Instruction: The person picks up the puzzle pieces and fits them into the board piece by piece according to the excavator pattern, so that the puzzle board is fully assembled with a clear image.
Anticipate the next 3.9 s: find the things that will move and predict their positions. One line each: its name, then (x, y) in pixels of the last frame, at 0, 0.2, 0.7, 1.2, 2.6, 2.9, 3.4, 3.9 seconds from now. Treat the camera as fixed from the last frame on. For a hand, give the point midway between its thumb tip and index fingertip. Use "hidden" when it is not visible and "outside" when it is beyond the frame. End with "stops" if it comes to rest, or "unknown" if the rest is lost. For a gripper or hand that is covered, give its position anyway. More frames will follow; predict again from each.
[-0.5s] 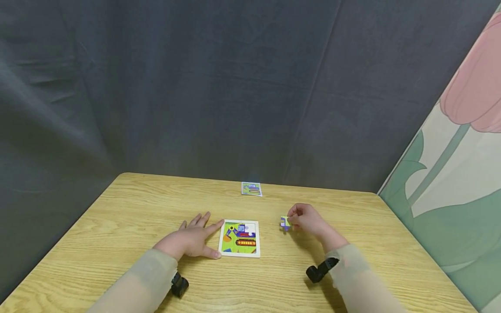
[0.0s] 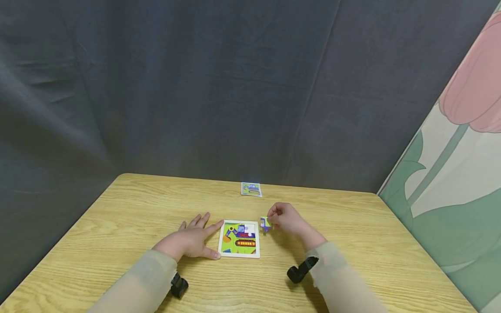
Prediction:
green and purple puzzle piece: (265, 224) (257, 225) (250, 226) (249, 228) (249, 229) (250, 229) (250, 230) (256, 226)
right hand: (274, 218) (267, 219) (259, 221) (259, 222) (256, 227) (256, 228) (256, 234) (266, 237)

